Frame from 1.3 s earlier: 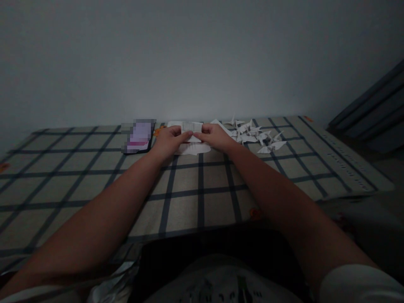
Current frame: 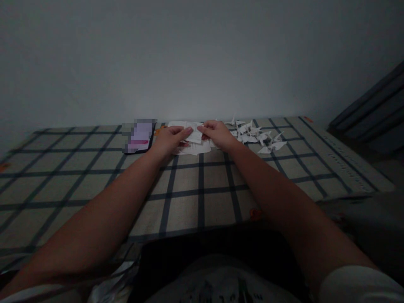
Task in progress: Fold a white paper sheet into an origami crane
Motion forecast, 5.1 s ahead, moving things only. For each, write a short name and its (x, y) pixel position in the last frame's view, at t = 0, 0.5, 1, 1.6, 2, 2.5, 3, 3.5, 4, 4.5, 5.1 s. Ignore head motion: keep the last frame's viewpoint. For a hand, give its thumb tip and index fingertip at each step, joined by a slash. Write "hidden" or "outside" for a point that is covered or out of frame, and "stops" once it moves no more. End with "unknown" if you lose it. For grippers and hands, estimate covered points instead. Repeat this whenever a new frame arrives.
left hand: (194, 129)/(191, 135) (190, 129)/(189, 132) (189, 131)/(189, 133) (190, 130)/(189, 131) (189, 130)/(188, 131) (190, 130)/(189, 130) (181, 119)/(188, 126) (189, 128)/(193, 127) (186, 130)/(188, 129) (191, 128)/(189, 133) (193, 135)/(195, 130)
right hand: (196, 128)/(201, 133) (198, 123)/(203, 128) (197, 125)/(200, 129) (195, 130)/(198, 130) (196, 129)/(199, 131) (196, 131)/(198, 133) (200, 124)/(204, 126) (201, 122)/(204, 125) (194, 138)/(191, 127) (195, 129)/(196, 135) (198, 127)/(197, 131)

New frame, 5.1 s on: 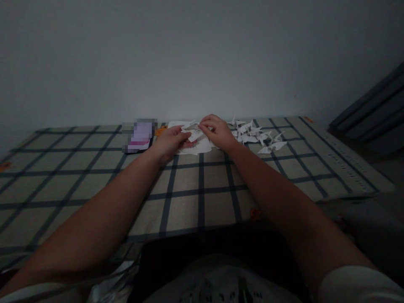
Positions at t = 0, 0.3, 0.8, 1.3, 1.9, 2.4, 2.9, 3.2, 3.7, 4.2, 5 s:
left hand: (193, 135)/(195, 130) (194, 135)/(194, 126) (195, 136)/(193, 123) (193, 135)/(193, 121) stops
right hand: (199, 127)/(198, 131) (198, 131)/(196, 125) (197, 133)/(197, 122) (196, 130)/(196, 118) (197, 136)/(194, 115) (195, 139)/(193, 116) (196, 140)/(192, 117) (197, 140)/(193, 116) (197, 140)/(193, 115) (195, 138)/(192, 120) (192, 134)/(195, 133)

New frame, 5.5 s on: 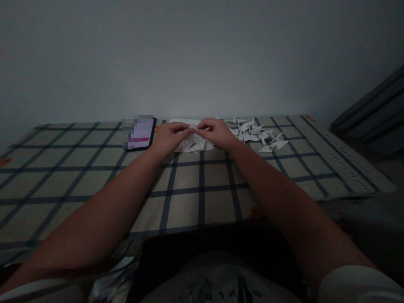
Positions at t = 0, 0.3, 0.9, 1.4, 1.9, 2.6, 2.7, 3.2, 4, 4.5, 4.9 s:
left hand: (194, 131)/(193, 131) (194, 130)/(194, 131) (193, 129)/(193, 130) (190, 126)/(192, 129) (199, 136)/(199, 133) (196, 136)/(191, 140) (196, 137)/(192, 141) (198, 140)/(194, 145) (196, 135)/(193, 136) (196, 132)/(192, 131) (196, 132)/(192, 131)
right hand: (194, 131)/(196, 132) (195, 129)/(196, 130) (194, 130)/(197, 128) (192, 130)/(195, 127) (197, 126)/(198, 123) (195, 133)/(194, 124) (195, 138)/(195, 132) (199, 143)/(206, 144) (194, 142)/(203, 144) (193, 137)/(196, 140) (193, 136)/(198, 138)

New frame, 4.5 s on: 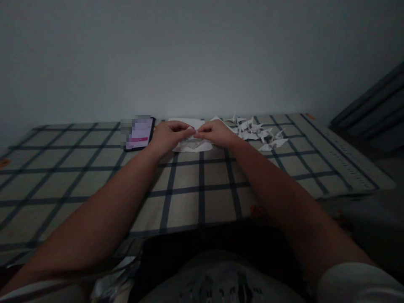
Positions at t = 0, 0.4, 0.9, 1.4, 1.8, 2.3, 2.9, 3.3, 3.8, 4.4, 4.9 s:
small folded white paper: (193, 139) (192, 139) (191, 138) (193, 138) (193, 137) (193, 138) (199, 145) (195, 144) (194, 133) (190, 131) (192, 135)
left hand: (195, 131)/(191, 130) (195, 132)/(191, 131) (192, 127)/(189, 133) (195, 131)/(194, 135) (194, 127)/(192, 134) (194, 127)/(191, 133) (204, 138)/(200, 142) (200, 135)/(198, 139) (193, 126)/(192, 124) (188, 126)/(185, 127) (190, 129)/(187, 127)
right hand: (193, 136)/(195, 139) (192, 135)/(197, 137) (191, 136)/(197, 139) (192, 137)/(199, 141) (191, 136)/(200, 140) (193, 139)/(199, 141) (198, 145)/(199, 147) (196, 143)/(196, 145) (195, 134)/(203, 137) (194, 129)/(198, 127) (195, 128)/(198, 124)

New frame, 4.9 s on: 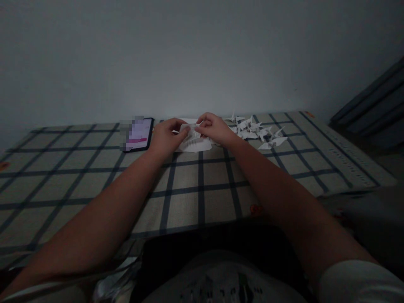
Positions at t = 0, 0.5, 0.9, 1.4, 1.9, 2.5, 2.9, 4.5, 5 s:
small folded white paper: (191, 135) (186, 133) (185, 135) (186, 131) (186, 132) (184, 130) (185, 130) (186, 132) (190, 133)
left hand: (188, 129)/(186, 127) (183, 121)/(176, 126) (184, 124)/(179, 127) (183, 129)/(176, 126) unknown
right hand: (194, 128)/(197, 124) (189, 141)/(179, 118) (194, 139)/(187, 130) (196, 138)/(192, 133) (196, 131)/(193, 131) (197, 134)/(190, 133) (195, 135)/(190, 135) (192, 130)/(186, 125) (191, 133)/(188, 126)

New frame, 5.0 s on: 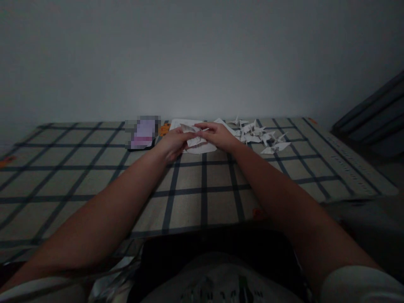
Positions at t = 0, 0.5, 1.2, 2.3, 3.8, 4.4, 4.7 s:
small folded white paper: (194, 135) (195, 134) (196, 136) (195, 136) (198, 131) (197, 143) (195, 143)
left hand: (199, 135)/(199, 130) (200, 134)/(199, 131) (200, 138)/(200, 131) (199, 137)/(198, 132) (198, 130)/(195, 136) (199, 128)/(197, 131) (196, 127)/(192, 133)
right hand: (196, 134)/(192, 127) (196, 132)/(194, 130) (195, 132)/(191, 130) (197, 133)/(192, 131) (199, 130)/(202, 134) (197, 134)/(200, 136) (196, 132)/(197, 135)

